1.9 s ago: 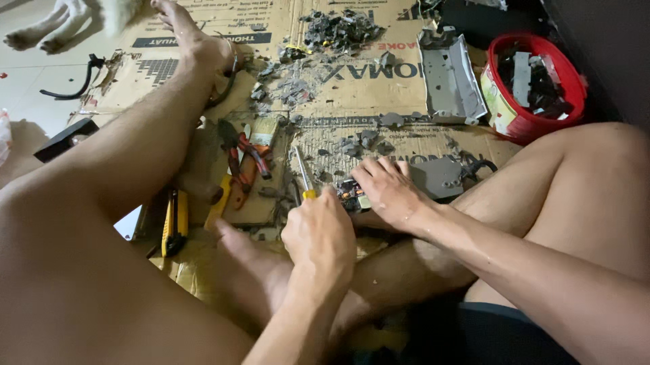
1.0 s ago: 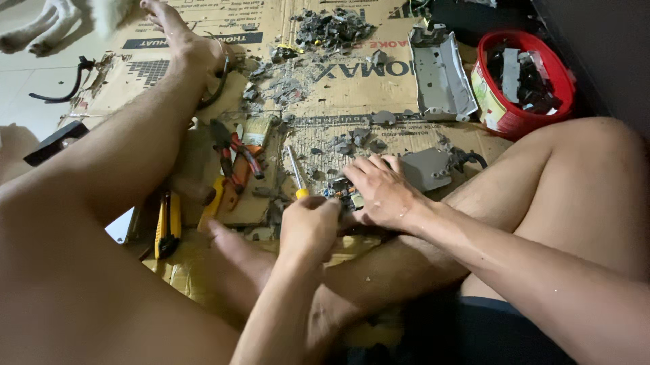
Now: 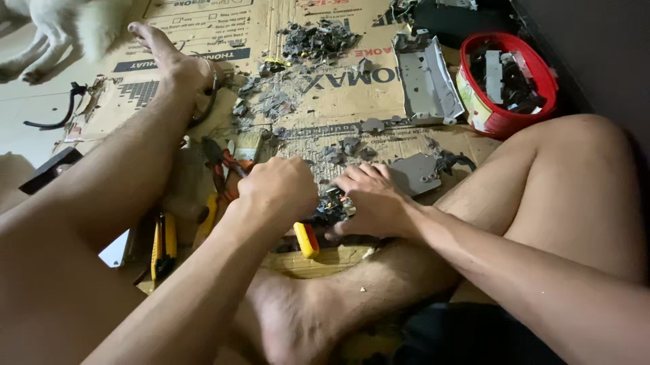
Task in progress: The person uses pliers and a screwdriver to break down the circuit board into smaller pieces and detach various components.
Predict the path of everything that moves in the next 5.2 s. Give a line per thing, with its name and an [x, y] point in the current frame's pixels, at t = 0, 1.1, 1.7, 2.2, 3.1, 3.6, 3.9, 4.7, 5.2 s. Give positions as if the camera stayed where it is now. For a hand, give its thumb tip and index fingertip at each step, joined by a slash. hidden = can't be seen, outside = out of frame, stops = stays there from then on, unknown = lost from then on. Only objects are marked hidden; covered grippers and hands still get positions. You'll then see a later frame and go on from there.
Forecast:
circuit board with grey potting and black cables: [381, 190] [378, 168] [374, 187] [374, 188] [398, 177] [373, 184] [376, 185] [370, 188] [374, 180]
small amber-handled screwdriver: hidden [321, 181] [303, 196] hidden hidden [318, 210] [305, 215] [305, 191] [309, 219]
left hand: [305, 194]/[303, 199] [314, 186]/[321, 189] [306, 206]/[307, 209] [304, 192]/[306, 203] [342, 189]/[332, 193] [312, 243]/[321, 230] [300, 224]/[312, 211] [308, 204]/[308, 205] [305, 218]/[307, 213]
right hand: [332, 232]/[336, 189] [368, 195]/[372, 154] [355, 213]/[367, 172] [346, 218]/[358, 169] [352, 213]/[360, 173] [350, 218]/[356, 163] [350, 218]/[357, 165] [353, 215]/[363, 171] [346, 208]/[353, 156]

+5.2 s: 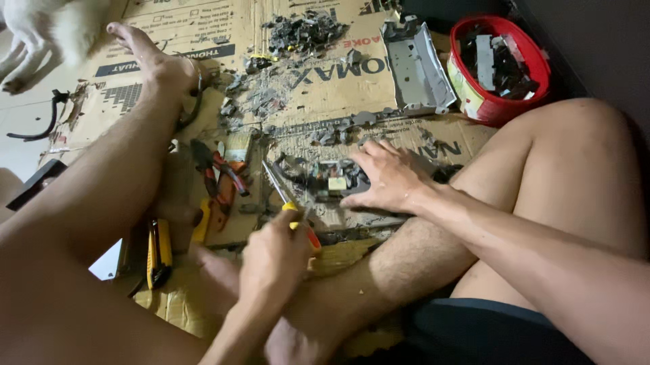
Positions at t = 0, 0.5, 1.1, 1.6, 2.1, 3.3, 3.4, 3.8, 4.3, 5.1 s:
circuit board with grey potting and black cables: [368, 176] [373, 170] [368, 169] [377, 167] [374, 166] [374, 155] [373, 156] [375, 155] [377, 169] [376, 151]
red and black pliers: [214, 166] [214, 166] [211, 176] [209, 168] [295, 221] [308, 218] [306, 219] [287, 195] [275, 215] [331, 204]
small amber-handled screwdriver: [304, 220] [274, 221] [239, 222] stops
left hand: [299, 220]/[301, 214] [312, 228]/[299, 210] [226, 176]/[201, 174] [229, 177]/[235, 181] [298, 227]/[303, 221] [323, 225]/[322, 230] [324, 231]/[323, 236] [278, 206]/[265, 205] [252, 234]/[256, 209] [352, 194]/[353, 196]
right hand: [341, 206]/[345, 153] [302, 185]/[329, 150] [318, 198]/[329, 152] [321, 198]/[337, 149] [318, 185]/[332, 149] [339, 172]/[349, 130] [336, 171]/[348, 126] [331, 170]/[352, 126] [331, 194]/[340, 148] [336, 166]/[352, 128]

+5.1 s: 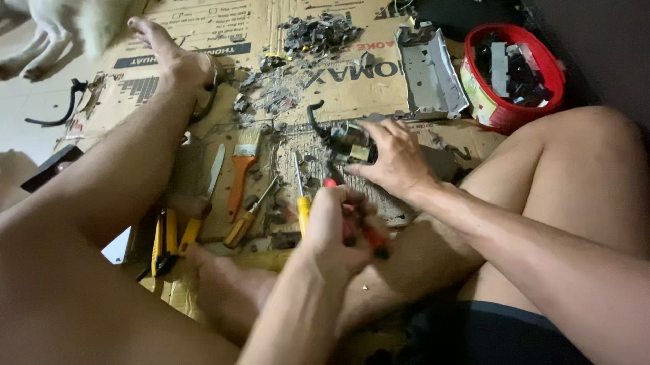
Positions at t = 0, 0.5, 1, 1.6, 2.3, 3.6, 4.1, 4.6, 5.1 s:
circuit board with grey potting and black cables: [386, 154] [386, 167] [386, 156] [386, 157] [388, 165] [387, 169] [396, 169] stops
red and black pliers: [340, 203] [300, 199] [293, 207] [314, 206] [305, 212] [261, 197] [276, 199] [271, 205] [272, 203]
left hand: [362, 194]/[363, 197] [306, 237]/[291, 216] [282, 225]/[271, 190] [313, 232]/[302, 229] [317, 224]/[326, 223] [275, 222]/[272, 220] [280, 225]/[270, 218] [271, 228]/[261, 225] [327, 212]/[306, 205]
right hand: [345, 168]/[363, 130] [342, 190]/[356, 148] [346, 179]/[360, 144] [347, 180]/[359, 146] [349, 186]/[355, 147] [361, 169]/[362, 167] [348, 180]/[347, 176] [342, 200]/[335, 185] [344, 180]/[350, 160]

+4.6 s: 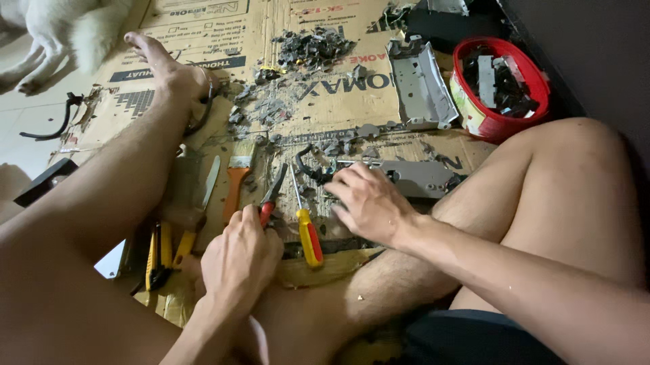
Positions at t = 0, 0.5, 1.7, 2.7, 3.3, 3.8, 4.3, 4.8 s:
small amber-handled screwdriver: [265, 197] [265, 197] [250, 200] [256, 197] [314, 188] [297, 199] [311, 202] [311, 203]
left hand: [266, 233]/[255, 230] [321, 217]/[301, 211] [243, 206]/[241, 203] [266, 206]/[260, 211] [311, 196]/[312, 197] [311, 209]/[316, 204] stops
right hand: [336, 205]/[330, 191] [339, 186]/[345, 166] [360, 206]/[367, 163] [351, 210]/[360, 164] stops

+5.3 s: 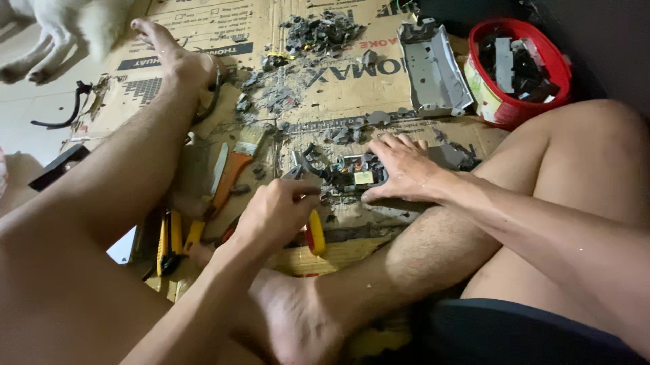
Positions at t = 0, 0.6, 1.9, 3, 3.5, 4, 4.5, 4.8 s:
large yellow and red screwdriver: [314, 222] [314, 222] [314, 222] [284, 204] [294, 226] stops
small amber-handled screwdriver: [315, 195] [318, 191] [325, 211] [246, 180] [257, 158] [326, 181] [334, 188] [339, 191]
left hand: [316, 197]/[321, 189] [316, 200]/[322, 198] [322, 200]/[323, 200] [289, 217]/[280, 219] [262, 182]/[247, 189] [322, 188]/[320, 197] [337, 179]/[328, 188] [356, 195]/[349, 203]
right hand: [360, 200]/[370, 154] [361, 199]/[367, 148] [345, 177]/[343, 167] [362, 190]/[377, 151] [367, 193]/[379, 151] [367, 194]/[379, 153] [365, 192]/[375, 151] [373, 178]/[379, 151]

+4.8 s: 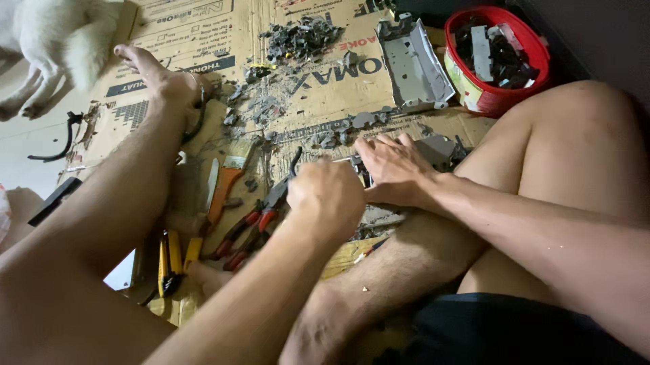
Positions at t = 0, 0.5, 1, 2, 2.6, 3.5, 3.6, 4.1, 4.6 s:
circuit board with grey potting and black cables: [386, 167] [385, 164] [385, 165] [380, 160] [381, 150] [381, 146] [382, 148] [383, 141] [381, 156]
red and black pliers: [260, 218] [260, 218] [260, 218] [260, 218] [268, 196] [298, 203] [299, 208] [308, 193] [284, 201]
small amber-handled screwdriver: [323, 198] [332, 202] [300, 199] [242, 195] [241, 199] [239, 205] [239, 205] [239, 205] hidden
left hand: [342, 198]/[337, 207] [339, 242]/[329, 203] [322, 207]/[327, 211] [274, 223]/[250, 211] [274, 213]/[259, 218] [315, 213]/[308, 231] [320, 209]/[315, 227] [313, 212]/[309, 218] [284, 212]/[273, 201]
right hand: [361, 178]/[364, 151] [351, 195]/[361, 147] [352, 197]/[361, 153] [346, 189]/[361, 149] [351, 172]/[363, 132] [349, 174]/[362, 131] [349, 170]/[363, 132] [351, 161]/[369, 121] [351, 185]/[356, 145]

